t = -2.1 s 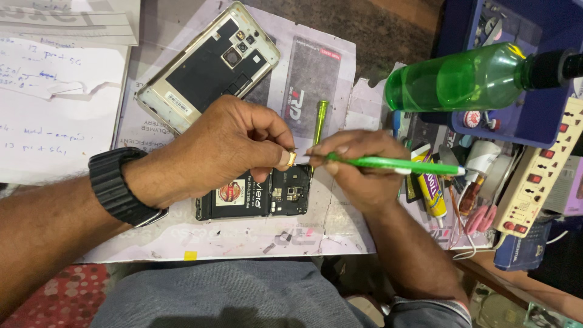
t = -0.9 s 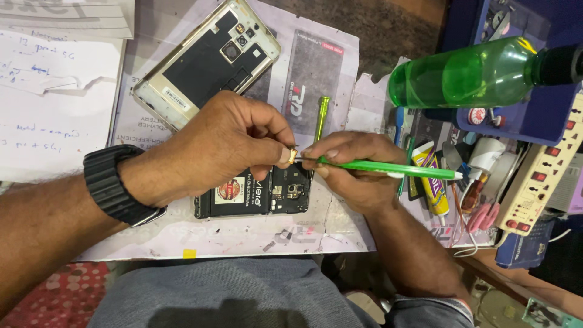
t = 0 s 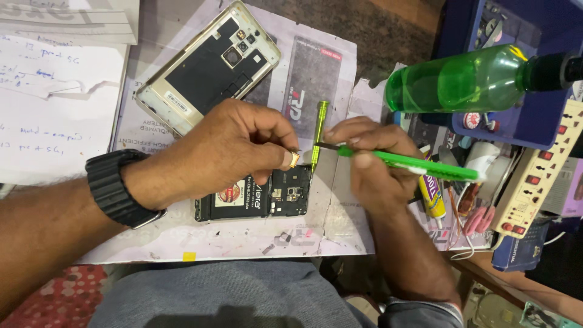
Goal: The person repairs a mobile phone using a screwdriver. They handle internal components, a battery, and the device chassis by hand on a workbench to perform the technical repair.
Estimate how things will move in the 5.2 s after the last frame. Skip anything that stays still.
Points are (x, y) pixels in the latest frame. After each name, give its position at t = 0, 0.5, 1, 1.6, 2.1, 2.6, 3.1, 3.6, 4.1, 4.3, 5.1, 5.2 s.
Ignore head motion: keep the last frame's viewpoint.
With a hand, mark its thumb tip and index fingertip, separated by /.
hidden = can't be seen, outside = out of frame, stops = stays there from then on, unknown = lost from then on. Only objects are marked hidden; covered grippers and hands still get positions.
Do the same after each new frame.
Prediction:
green utility knife: (405, 162) (366, 148) (370, 142) (419, 137) (423, 149) (435, 170) (409, 167) (390, 179) (383, 183) stops
left hand: (290, 158)/(294, 158) (291, 167)/(297, 144) (291, 170)/(296, 147) (290, 165)/(293, 162) (288, 166)/(301, 146) (293, 172)/(302, 164) (294, 164)/(307, 163) (290, 158)/(302, 155) (288, 160)/(299, 156) stops
right hand: (357, 157)/(358, 145) (313, 159)/(317, 142) (319, 153)/(320, 141) (402, 138)/(359, 136) (418, 153)/(366, 150) (423, 177)/(369, 163) (348, 172)/(364, 155) (327, 169)/(343, 159) (319, 173)/(336, 159) (317, 172)/(332, 158) (310, 174)/(328, 163) (311, 174)/(327, 163)

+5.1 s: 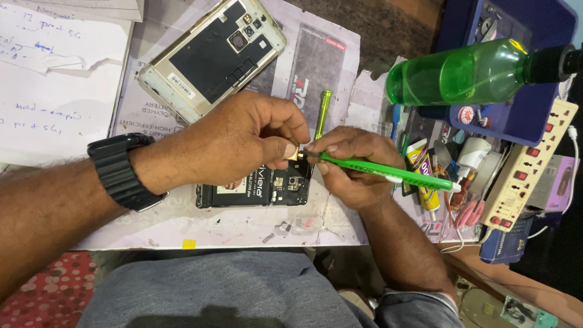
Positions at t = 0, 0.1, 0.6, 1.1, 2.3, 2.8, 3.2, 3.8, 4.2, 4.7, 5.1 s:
green utility knife: (384, 171) (385, 171) (384, 177) (387, 185) (356, 267) (349, 271) (351, 264) stops
small gold phone component with flex cable: (296, 153) (296, 154) (296, 155) (295, 151) (272, 181) (281, 190) (278, 182) (280, 184) stops
left hand: (295, 149)/(304, 145) (295, 149)/(304, 146) (292, 149)/(302, 145) (292, 148)/(297, 149) (269, 192)/(260, 164) (276, 195)/(266, 172) (272, 190)/(263, 166) (275, 190)/(269, 174) stops
right hand: (316, 161)/(334, 148) (316, 160)/(334, 149) (311, 165)/(328, 156) (319, 163)/(335, 157) (305, 221)/(324, 221) (298, 215)/(323, 220) (300, 211)/(325, 212) stops

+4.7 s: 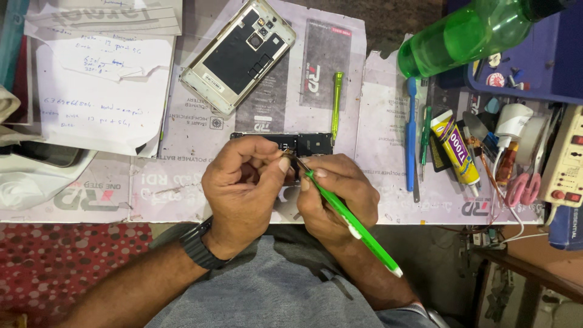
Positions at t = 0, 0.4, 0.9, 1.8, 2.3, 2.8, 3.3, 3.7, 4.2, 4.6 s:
green utility knife: (348, 217) (347, 218) (351, 220) (349, 218) (349, 215) (356, 217) (377, 218) (369, 145) stops
small gold phone component with flex cable: (287, 154) (287, 154) (287, 155) (291, 155) (291, 154) (292, 155) (288, 153) (292, 170) (322, 187) (328, 187)
left hand: (283, 161)/(273, 147) (281, 162)/(273, 146) (282, 162)/(274, 147) (285, 162)/(276, 146) (286, 161)/(278, 146) (286, 163)/(278, 148) (282, 160)/(274, 145) (287, 175)/(276, 152) (312, 183)/(314, 165) (321, 180)/(315, 161)
right hand: (303, 173)/(322, 172) (302, 174)/(319, 171) (305, 175)/(322, 172) (301, 175)/(320, 174) (304, 172)/(322, 171) (309, 170)/(329, 170) (329, 169)/(347, 168) (354, 164)/(377, 176) (339, 201)/(342, 171) (330, 197)/(331, 177)

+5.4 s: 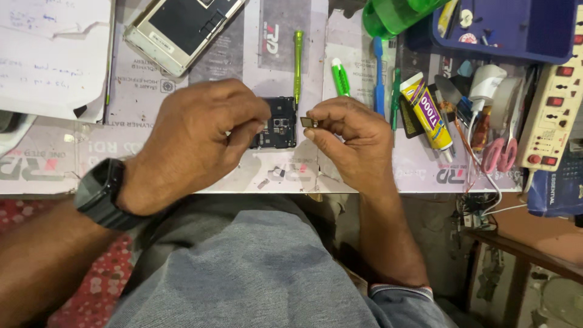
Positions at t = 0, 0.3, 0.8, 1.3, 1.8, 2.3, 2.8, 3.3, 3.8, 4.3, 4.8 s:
small gold phone component with flex cable: (308, 122) (293, 123) (271, 110) (259, 97) (251, 83) (252, 87) (255, 84) (263, 93) (255, 83) (249, 80) (247, 81)
black opened phone chassis with battery: (268, 126) (267, 131) (258, 125) (241, 120) (239, 114) (240, 112) (243, 112) (250, 113) (243, 112) stops
left hand: (263, 122)/(266, 115) (282, 131)/(283, 113) (261, 108)/(265, 112) (251, 94)/(258, 92) (244, 88)/(245, 78) (244, 90)/(248, 85) (248, 89)/(250, 84) (257, 103)/(258, 91) (249, 86)/(252, 78) (244, 83)/(244, 74) (248, 87)/(248, 76)
right hand: (310, 131)/(313, 114) (297, 132)/(299, 119) (299, 135)/(303, 115) (288, 138)/(292, 114) (290, 136)/(294, 111) (288, 135)/(292, 109) stops

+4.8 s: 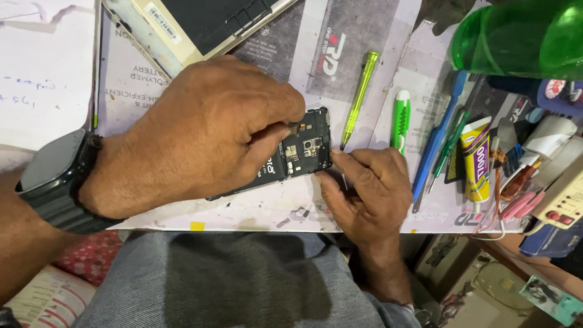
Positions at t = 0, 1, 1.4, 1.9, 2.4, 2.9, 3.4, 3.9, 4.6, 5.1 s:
small gold phone component with flex cable: (296, 128) (290, 156) (287, 157) (289, 154) (294, 153) (295, 152) (291, 144) (291, 138) (296, 136) (300, 134)
black opened phone chassis with battery: (273, 160) (276, 160) (279, 157) (279, 156) (280, 157) (279, 156) (280, 149) stops
yellow-green metal screwdriver: (357, 100) (357, 100) (357, 100) (357, 100) (357, 100) (357, 100) (357, 100) (357, 100) (389, 95) (385, 95)
left hand: (295, 137)/(299, 121) (282, 157)/(291, 152) (276, 160)/(284, 157) (281, 160)/(286, 157) (281, 154)/(293, 150) (283, 139)/(299, 140) (277, 145)/(284, 144) (282, 128)/(294, 129) (289, 126)/(298, 116) (288, 125)/(300, 113)
right hand: (319, 177)/(336, 153) (320, 172)/(337, 152) (321, 171)/(339, 149) (320, 171)/(339, 146) (319, 170)/(340, 147) (319, 172)/(342, 149) (325, 155)/(337, 130) (340, 131)/(341, 110) (319, 149)/(322, 131) (311, 139)/(317, 109)

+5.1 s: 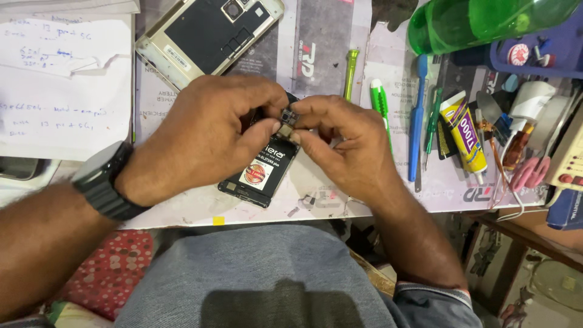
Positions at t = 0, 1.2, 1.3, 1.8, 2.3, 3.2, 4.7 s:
yellow-green metal screwdriver: (349, 87) (364, 89) (369, 90) stops
left hand: (273, 123)/(281, 112) (271, 135)/(277, 121) (272, 135)/(274, 125) (275, 131)/(276, 128) (274, 137)/(276, 129) (271, 132)/(285, 106) (268, 150)/(245, 123)
right hand: (297, 135)/(296, 108) (321, 139)/(325, 132) (317, 149)/(319, 141) (296, 165)/(294, 146) (300, 165)/(290, 141) (297, 164)/(288, 137) (280, 196)/(289, 168)

